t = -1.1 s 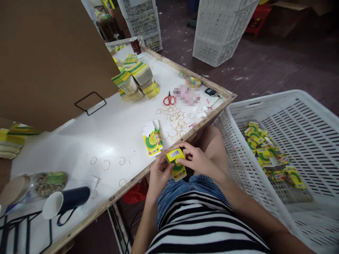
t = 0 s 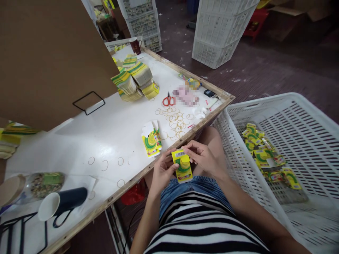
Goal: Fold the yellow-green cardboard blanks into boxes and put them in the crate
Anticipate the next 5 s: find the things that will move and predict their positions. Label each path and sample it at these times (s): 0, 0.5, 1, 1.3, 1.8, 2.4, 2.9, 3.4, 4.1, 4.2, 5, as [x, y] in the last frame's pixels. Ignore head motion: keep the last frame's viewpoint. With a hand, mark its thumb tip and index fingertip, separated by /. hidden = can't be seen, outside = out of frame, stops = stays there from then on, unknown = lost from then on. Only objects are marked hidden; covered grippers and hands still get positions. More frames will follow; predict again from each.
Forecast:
yellow-green cardboard box blank: [182, 166] [228, 122] hidden hidden hidden hidden hidden hidden hidden hidden hidden
left hand: [180, 164]/[176, 150] [160, 152]/[160, 151] [163, 158]/[169, 153] [172, 162]/[175, 154] [155, 148]/[140, 138] [163, 150]/[164, 148] [168, 157]/[173, 158] [165, 156]/[170, 160] [149, 149]/[151, 154] [148, 150]/[151, 154] [154, 154]/[153, 145]
right hand: [183, 151]/[183, 151] [231, 133]/[227, 132] [172, 151]/[167, 154] [176, 154]/[172, 158] [176, 148]/[174, 144] [176, 145]/[174, 151] [172, 150]/[172, 159] [168, 154]/[168, 163] [164, 157]/[160, 156] [164, 158]/[160, 156] [164, 160]/[161, 158]

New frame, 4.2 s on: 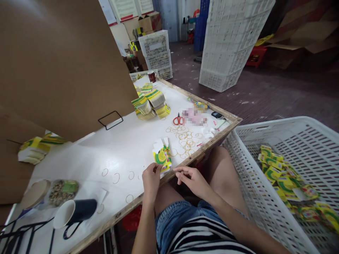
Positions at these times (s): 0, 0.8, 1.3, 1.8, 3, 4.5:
yellow-green cardboard box blank: [162, 155] [162, 155] [161, 155] [166, 157] [182, 171] [191, 185]
left hand: [160, 164]/[162, 169] [165, 169]/[165, 160] [159, 163]/[151, 155] [160, 164]/[160, 162] [178, 169]/[173, 162] [185, 183]/[181, 167]
right hand: [176, 173]/[172, 171] [176, 175]/[172, 174] [176, 175]/[173, 174] [178, 166]/[173, 157] [184, 161]/[183, 161] [188, 177]/[184, 166]

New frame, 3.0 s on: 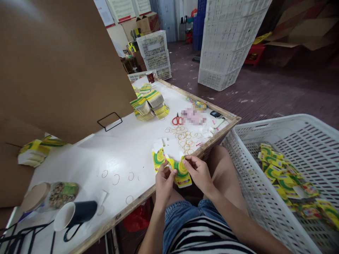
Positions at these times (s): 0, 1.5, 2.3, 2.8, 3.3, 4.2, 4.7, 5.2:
yellow-green cardboard box blank: [180, 171] [188, 185] [188, 183] [263, 140] hidden hidden hidden hidden
yellow-green cardboard box blank: [158, 157] [158, 157] [158, 157] [161, 156] [162, 157] [179, 176] [184, 182] [190, 187]
left hand: [177, 169]/[172, 162] [184, 183]/[180, 167] [184, 180]/[179, 164] [162, 162]/[153, 155] [159, 165]/[159, 166] [177, 170]/[179, 168] [180, 181]/[174, 160] [186, 186]/[178, 164]
right hand: [182, 161]/[181, 161] [186, 177]/[183, 167] [187, 172]/[185, 167] [248, 151]/[242, 150] [185, 164]/[183, 157] [183, 166]/[182, 165] [186, 168]/[183, 165] [188, 166]/[184, 159]

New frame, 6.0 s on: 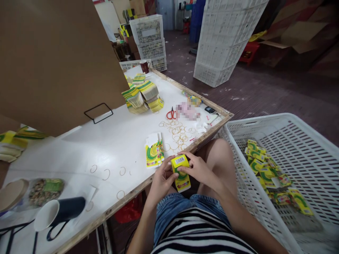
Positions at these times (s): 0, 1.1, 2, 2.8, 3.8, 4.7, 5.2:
yellow-green cardboard box blank: [181, 173] [180, 174] [209, 142] hidden hidden hidden hidden
yellow-green cardboard box blank: [154, 152] [154, 152] [155, 151] [175, 161] [176, 178] [180, 187] [178, 179]
left hand: [181, 174]/[176, 156] [180, 174]/[176, 156] [164, 158]/[157, 149] [170, 173]/[171, 171] [173, 173]/[177, 168] [177, 188]/[171, 173] [177, 180]/[173, 164]
right hand: [179, 168]/[177, 156] [181, 167]/[178, 159] [218, 148]/[220, 145] [179, 169]/[179, 153] [181, 167]/[181, 171] [180, 169]/[179, 172] [185, 165]/[180, 167]

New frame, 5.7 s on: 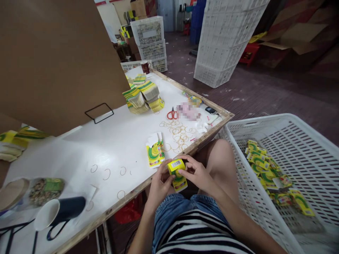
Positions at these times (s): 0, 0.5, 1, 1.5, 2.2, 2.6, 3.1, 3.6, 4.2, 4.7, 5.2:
yellow-green cardboard box blank: [177, 175] [179, 176] [181, 173] [181, 173] [181, 171] [183, 174] [185, 174] [186, 174] hidden hidden hidden
yellow-green cardboard box blank: [155, 152] [155, 152] [155, 152] [155, 152] [155, 152] [155, 152] [155, 152] [155, 152] [155, 152] [181, 167] [179, 174]
left hand: [176, 175]/[171, 159] [178, 177]/[173, 159] [180, 172]/[174, 155] [182, 172]/[176, 156] [181, 171]/[174, 155] [183, 173]/[177, 157] [184, 173]/[179, 159] [183, 164]/[183, 159] [150, 156]/[149, 157] [180, 172]/[180, 169] [178, 167]/[179, 163]
right hand: [179, 172]/[176, 160] [181, 169]/[177, 160] [181, 166]/[177, 156] [184, 165]/[180, 157] [182, 165]/[178, 156] [185, 167]/[181, 158] [188, 161]/[184, 159] [191, 161]/[190, 161] [196, 157]/[195, 156] [180, 166]/[180, 158] [184, 165]/[184, 154]

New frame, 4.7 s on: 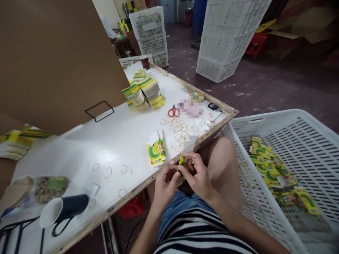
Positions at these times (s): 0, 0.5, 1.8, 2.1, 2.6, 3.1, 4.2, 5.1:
yellow-green cardboard box blank: [182, 167] [180, 174] [188, 182] [186, 175] [186, 171] [185, 171] hidden hidden
yellow-green cardboard box blank: [156, 151] [156, 151] [156, 151] [156, 151] [156, 151] [156, 151] [155, 148] [173, 169]
left hand: [180, 173]/[181, 169] [179, 168]/[180, 163] [186, 180]/[179, 167] [184, 176]/[176, 155] [184, 173]/[180, 156] [184, 171]/[178, 153] [153, 157]/[149, 155] [172, 175]/[171, 173]
right hand: [180, 166]/[181, 158] [185, 165]/[185, 154] [188, 162]/[187, 166] [189, 160]/[185, 153] [187, 166]/[183, 156] [186, 161]/[182, 155] [197, 155]/[197, 155] [173, 167]/[173, 156]

